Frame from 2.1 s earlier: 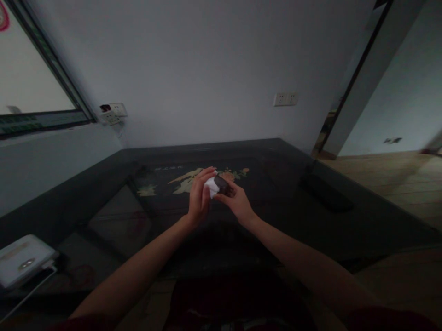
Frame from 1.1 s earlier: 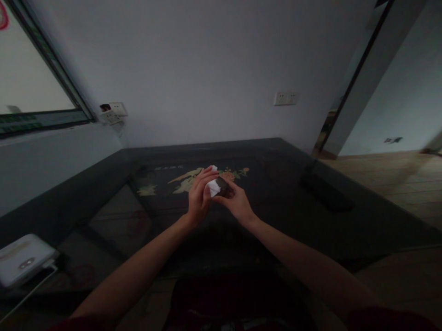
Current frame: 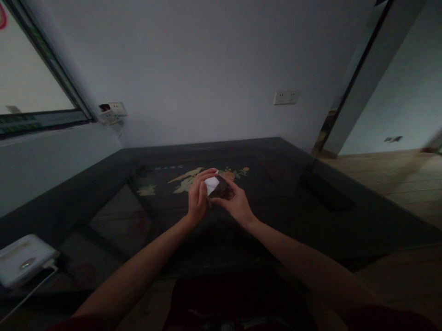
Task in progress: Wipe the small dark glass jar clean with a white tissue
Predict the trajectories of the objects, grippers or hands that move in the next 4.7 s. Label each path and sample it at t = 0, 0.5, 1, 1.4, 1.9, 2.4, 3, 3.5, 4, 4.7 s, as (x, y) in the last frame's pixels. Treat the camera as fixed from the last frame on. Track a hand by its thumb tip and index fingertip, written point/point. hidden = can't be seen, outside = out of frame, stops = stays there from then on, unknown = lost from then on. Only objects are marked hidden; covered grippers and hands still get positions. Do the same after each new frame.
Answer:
white tissue: (211, 184) (208, 171) (206, 173) (206, 175) (202, 186) (205, 186) (209, 177) (213, 182) (207, 179) (215, 183)
left hand: (204, 182)/(216, 176) (202, 174)/(212, 167) (201, 174)/(214, 166) (204, 178)/(211, 164) (203, 178)/(215, 166) (206, 174)/(215, 167) (208, 173)/(215, 168) (209, 184)/(214, 169) (204, 178)/(216, 171) (211, 185)/(219, 174)
right hand: (209, 201)/(216, 178) (207, 207)/(218, 175) (210, 203)/(220, 173) (212, 198)/(223, 168) (213, 196)/(225, 167) (213, 194)/(226, 167) (212, 196)/(225, 170) (213, 194)/(220, 175) (211, 198)/(216, 178) (213, 194)/(214, 177)

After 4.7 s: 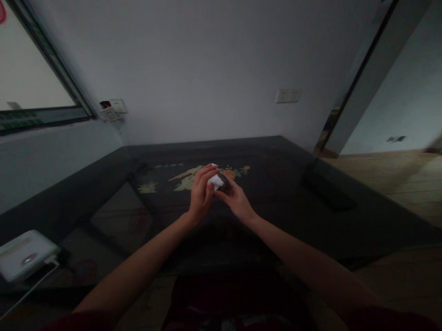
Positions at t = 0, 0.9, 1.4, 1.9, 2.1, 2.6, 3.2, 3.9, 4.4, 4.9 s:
small dark glass jar: (224, 184) (226, 184) (223, 185) (219, 184) (228, 186) (214, 186) (220, 188) (226, 189) (215, 184) (227, 189)
white tissue: (215, 181) (213, 180) (212, 177) (208, 174) (219, 183) (205, 171) (213, 177) (218, 183) (208, 172) (218, 182)
left hand: (212, 183)/(220, 172) (211, 183)/(215, 169) (206, 176)/(215, 168) (203, 174)/(214, 168) (213, 185)/(222, 175) (203, 171)/(213, 171) (205, 178)/(216, 172) (211, 184)/(220, 175) (203, 170)/(212, 174) (212, 185)/(221, 175)
right hand: (213, 192)/(215, 175) (213, 195)/(217, 175) (213, 196)/(217, 177) (213, 194)/(216, 178) (214, 193)/(217, 179) (210, 199)/(214, 180) stops

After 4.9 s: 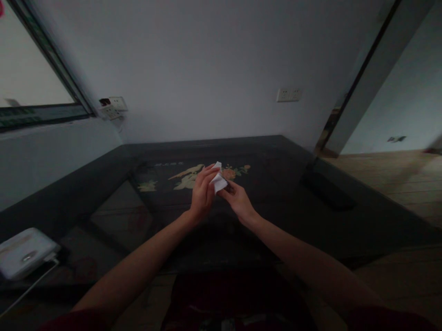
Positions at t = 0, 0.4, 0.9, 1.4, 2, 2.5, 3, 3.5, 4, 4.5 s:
small dark glass jar: (227, 188) (218, 185) (223, 186) (217, 183) (227, 187) (214, 184) (227, 190) (215, 184) (228, 188) (215, 185)
white tissue: (219, 180) (208, 173) (214, 177) (207, 173) (217, 180) (207, 171) (220, 182) (208, 170) (220, 182) (209, 171)
left hand: (213, 183)/(221, 174) (204, 172)/(211, 173) (208, 178)/(216, 173) (206, 171)/(213, 172) (211, 180)/(218, 172) (203, 172)/(209, 176) (214, 182)/(222, 176) (205, 171)/(213, 172) (215, 181)/(223, 176) (204, 171)/(212, 172)

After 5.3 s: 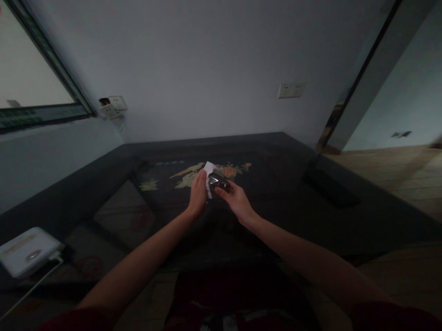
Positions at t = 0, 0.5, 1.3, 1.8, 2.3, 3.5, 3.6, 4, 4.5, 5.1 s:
small dark glass jar: (218, 183) (222, 185) (219, 184) (220, 184) (220, 184) (228, 189) (225, 186) (214, 183) (218, 180) (222, 178)
white tissue: (209, 172) (215, 176) (210, 171) (210, 173) (211, 172) (223, 182) (218, 178) (206, 169) (208, 183) (213, 184)
left hand: (206, 170)/(215, 168) (209, 176)/(217, 169) (206, 171)/(214, 172) (208, 170)/(216, 172) (206, 172)/(214, 171) (216, 180)/(224, 175) (213, 176)/(221, 171) (209, 170)/(216, 171) (210, 172)/(219, 171) (211, 175)/(218, 174)
right hand: (215, 188)/(216, 181) (216, 186)/(216, 184) (215, 188)/(216, 181) (214, 191)/(217, 179) (215, 189)/(216, 180) (217, 186)/(217, 184) (217, 186)/(217, 183) (212, 193)/(216, 173) (223, 179)/(231, 167) (216, 188)/(223, 169)

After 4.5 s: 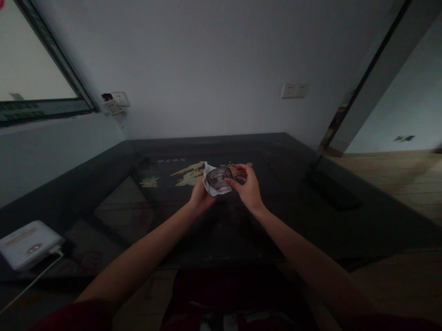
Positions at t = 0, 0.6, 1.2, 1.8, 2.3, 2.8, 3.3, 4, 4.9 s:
white tissue: (209, 181) (214, 183) (211, 177) (214, 174) (210, 172) (206, 168) (209, 174) (217, 178) (211, 177)
left hand: (212, 171)/(221, 170) (213, 174)/(220, 173) (206, 170)/(214, 169) (209, 174)/(216, 162) (205, 168)/(216, 162) (200, 166)/(215, 164) (206, 169)/(217, 164) (212, 175)/(218, 165) (205, 175)/(210, 171)
right hand: (225, 178)/(233, 166) (217, 186)/(225, 168) (228, 175)/(227, 172) (219, 186)/(222, 171) (215, 194)/(221, 168) (213, 197)/(219, 167) (213, 196)/(221, 168) (215, 191)/(223, 168) (216, 193)/(223, 168)

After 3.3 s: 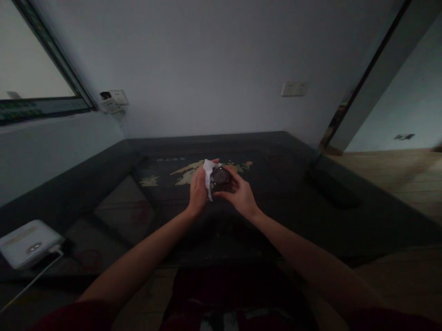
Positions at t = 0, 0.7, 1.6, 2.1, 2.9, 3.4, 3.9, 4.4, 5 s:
small dark glass jar: (221, 178) (227, 179) (223, 180) (213, 185) (223, 181) (213, 185) (224, 181) (212, 185) (219, 181)
white tissue: (209, 173) (217, 176) (211, 176) (209, 169) (211, 175) (208, 169) (212, 177) (211, 168) (208, 175)
left hand: (205, 168)/(217, 163) (212, 173)/(218, 164) (205, 174)/(210, 170) (207, 169)/(214, 164) (204, 174)/(211, 170) (206, 170)/(216, 168) (204, 174)/(210, 168) (208, 169)/(214, 168) (205, 170)/(214, 167)

